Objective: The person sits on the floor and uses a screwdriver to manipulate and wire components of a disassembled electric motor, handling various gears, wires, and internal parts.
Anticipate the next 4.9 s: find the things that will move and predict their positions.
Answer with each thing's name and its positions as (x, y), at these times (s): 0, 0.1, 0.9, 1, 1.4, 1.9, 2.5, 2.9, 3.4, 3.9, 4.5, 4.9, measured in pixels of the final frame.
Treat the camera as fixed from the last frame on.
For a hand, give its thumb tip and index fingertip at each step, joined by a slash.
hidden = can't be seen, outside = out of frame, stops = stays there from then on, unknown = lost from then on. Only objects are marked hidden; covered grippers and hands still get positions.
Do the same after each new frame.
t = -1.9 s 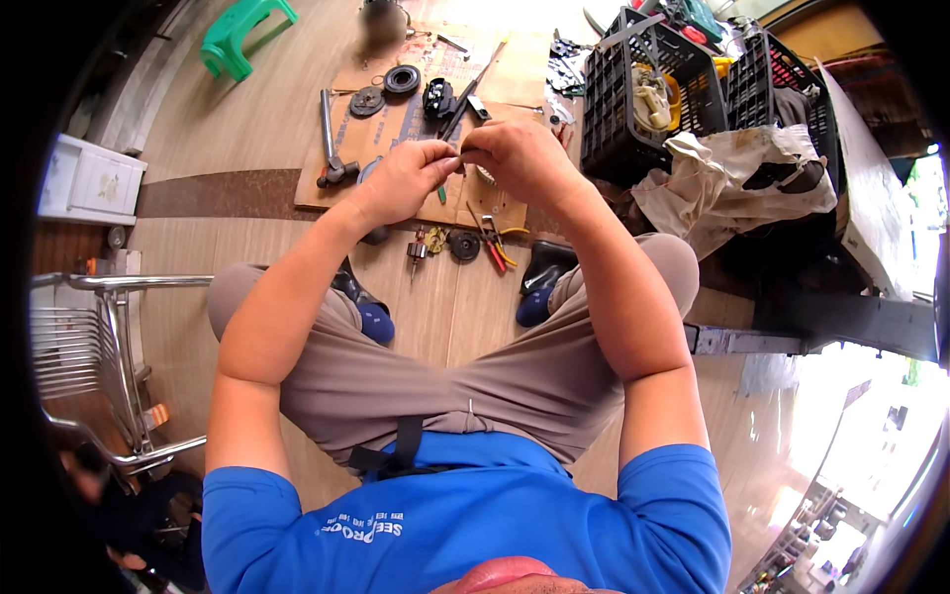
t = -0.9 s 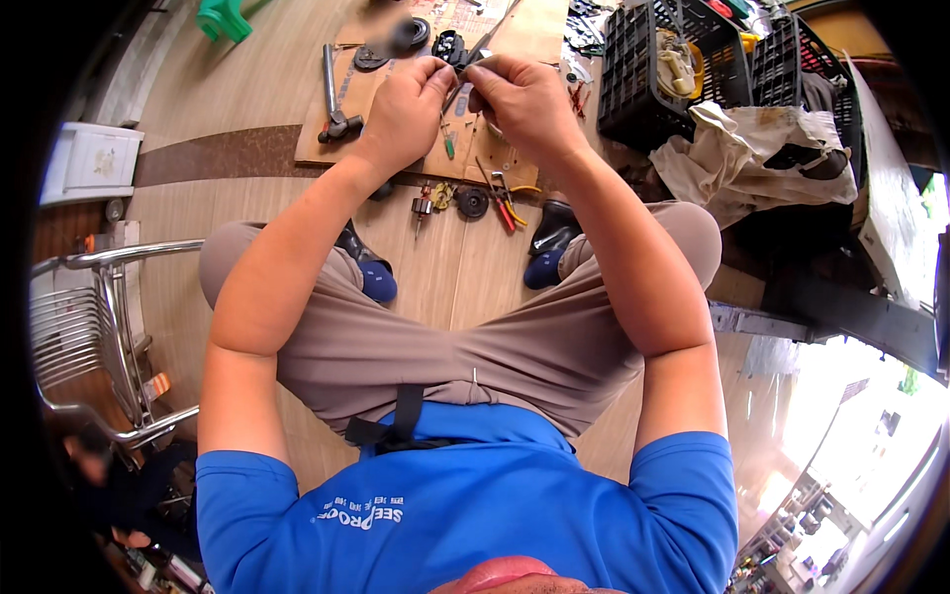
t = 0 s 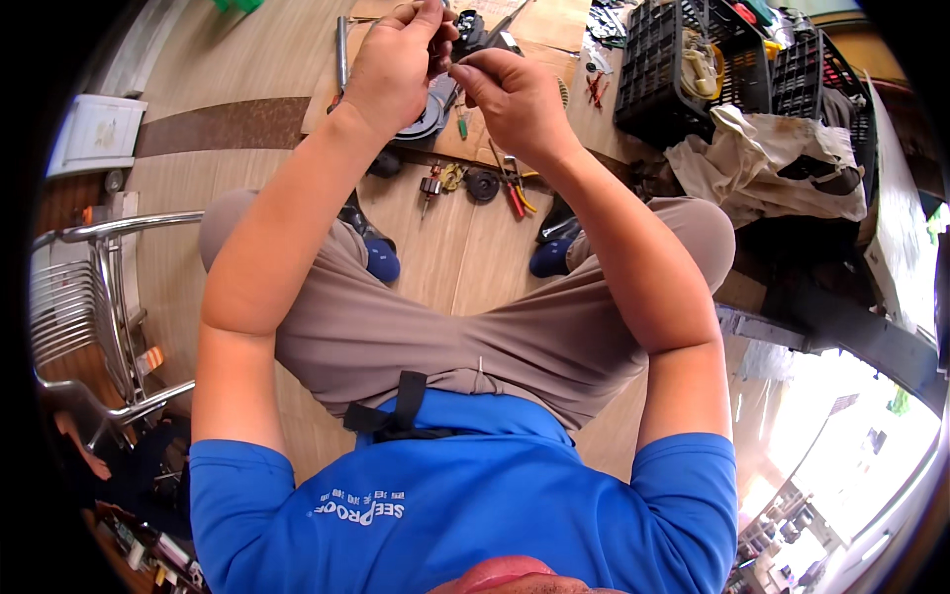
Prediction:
short copper wire: (450, 65) (448, 65) (427, 87) (428, 90) (454, 89) (465, 85) (467, 87) (482, 82) (486, 92) (454, 109) (495, 109) (497, 91)
left hand: (431, 1)/(450, 15) outside/(443, 14) outside outside (437, 2)/(441, 26) (467, 44)/(465, 64) (472, 61)/(472, 83) (478, 67)/(482, 89) (483, 79)/(491, 107) (450, 107)/(454, 123) (470, 123)/(480, 115) (424, 82)/(436, 98)
right hand: (454, 75)/(459, 77) (453, 72)/(458, 80) (431, 97)/(431, 102) (430, 102)/(432, 106) (456, 99)/(462, 98) (471, 99)/(479, 94) (471, 105)/(480, 99) (492, 90)/(499, 78) (492, 94)/(505, 87) (477, 121)/(474, 121) (509, 112)/(512, 105) (541, 90)/(544, 84)

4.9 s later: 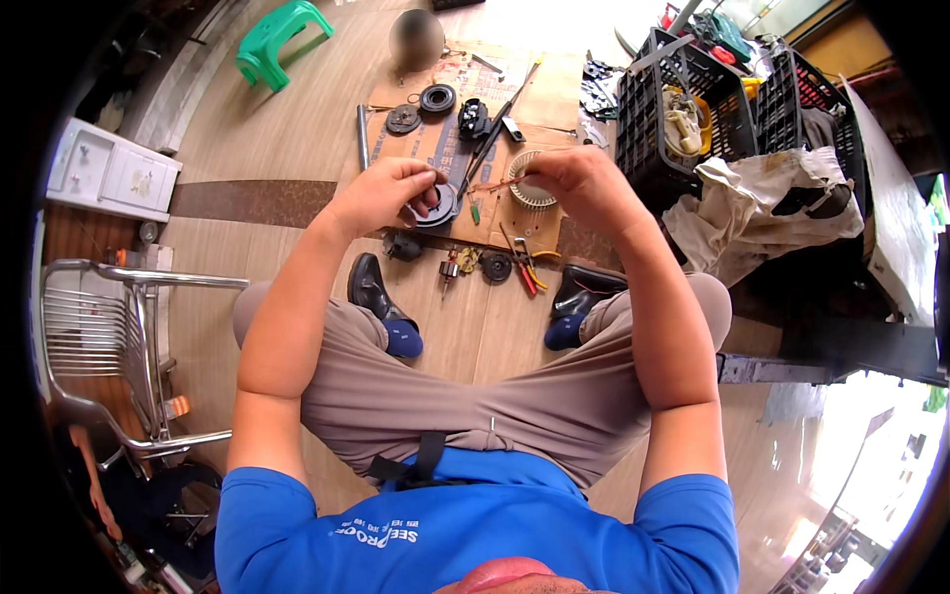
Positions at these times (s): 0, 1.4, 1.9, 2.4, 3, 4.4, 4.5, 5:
left hand: (435, 178)/(446, 191) (486, 197)/(490, 197) (479, 188)/(484, 190) (471, 189)/(479, 198) (473, 185)/(481, 180) (482, 190)/(485, 188) (488, 196)/(492, 196) (488, 184)/(494, 194)
right hand: (532, 180)/(535, 174) (511, 186)/(508, 179) (517, 171)/(514, 164) (510, 172)/(506, 166) (516, 165)/(516, 160) (507, 178)/(504, 173) (503, 184)/(499, 178) (508, 176)/(506, 170)

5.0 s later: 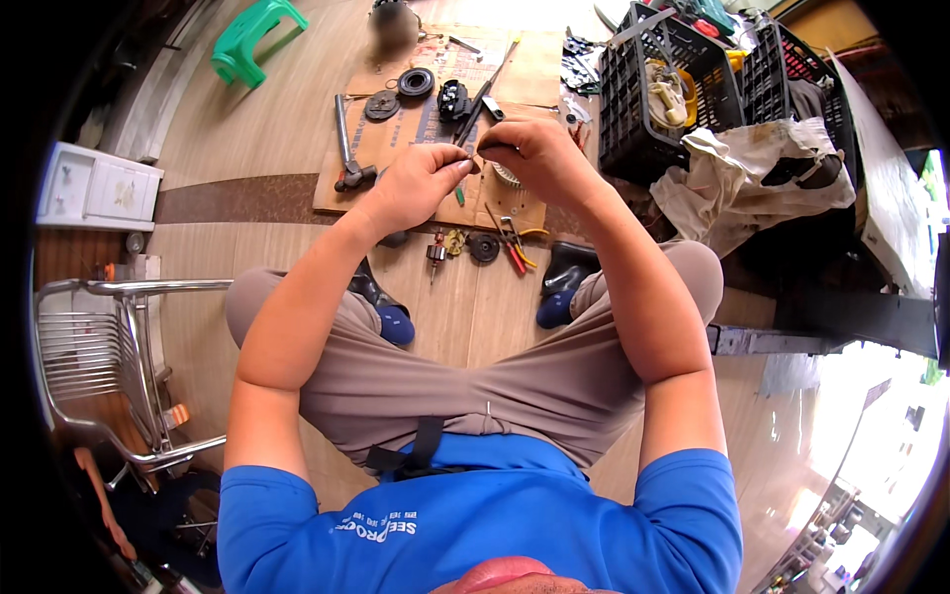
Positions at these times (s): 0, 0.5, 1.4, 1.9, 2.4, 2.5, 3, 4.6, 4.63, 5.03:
short copper wire: (477, 157) (450, 133) (427, 128) (416, 158) (423, 163) (425, 164) (447, 153) (470, 172) stops
left hand: (467, 163)/(475, 173) (442, 128)/(443, 140) (414, 114)/(439, 119) (377, 85)/(394, 96) (386, 95)/(400, 105) (388, 96)/(402, 106) (441, 130)/(445, 149) (446, 185)/(457, 172) (445, 184)/(457, 171) (453, 184)/(465, 191)
right hand: (488, 154)/(485, 147) (465, 148)/(451, 140) (441, 157)/(425, 135) (425, 166)/(426, 163) (430, 173)/(438, 172) (432, 172)/(441, 172) (451, 176)/(458, 165) (483, 178)/(494, 170) (484, 178)/(495, 169) (488, 179)/(504, 172)

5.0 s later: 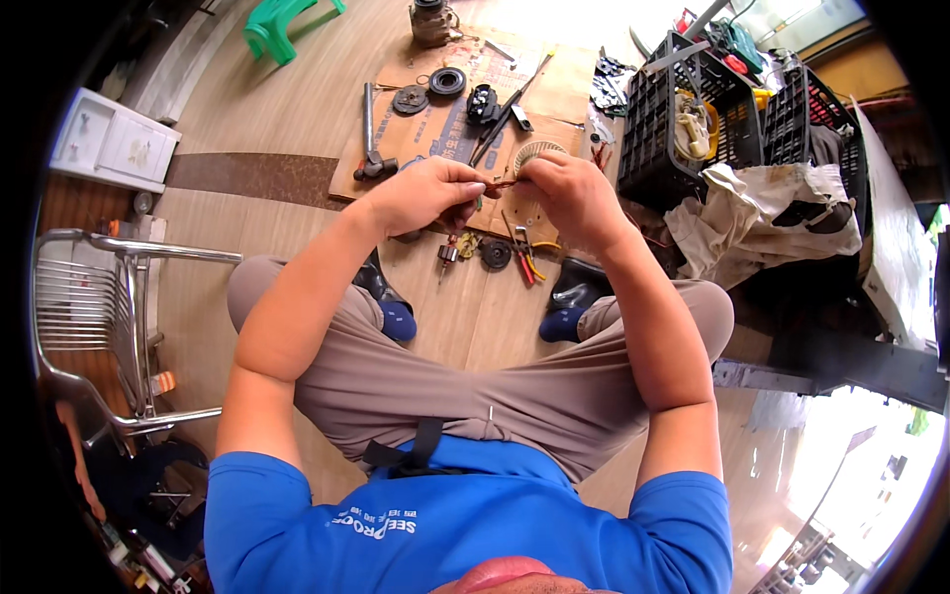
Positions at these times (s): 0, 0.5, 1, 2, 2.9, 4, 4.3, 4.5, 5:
short copper wire: (503, 184) (501, 180) (497, 186) (514, 182) (502, 169) (496, 158) (496, 153) (487, 149) (487, 141)
left hand: (482, 188)/(492, 197) (481, 189)/(485, 196) (486, 195)/(491, 189) (497, 197)/(504, 194) (487, 171)/(496, 173) (489, 161)/(504, 182) (493, 164)/(484, 179) (489, 157)/(475, 162) (481, 154)/(490, 167)
right hand: (518, 189)/(534, 183) (524, 182)/(539, 177) (501, 195)/(514, 188) (530, 181)/(528, 176) (513, 166)/(507, 169) (505, 148)/(495, 154) (503, 145)/(498, 152) (495, 139)/(492, 149) (498, 119)/(490, 131)

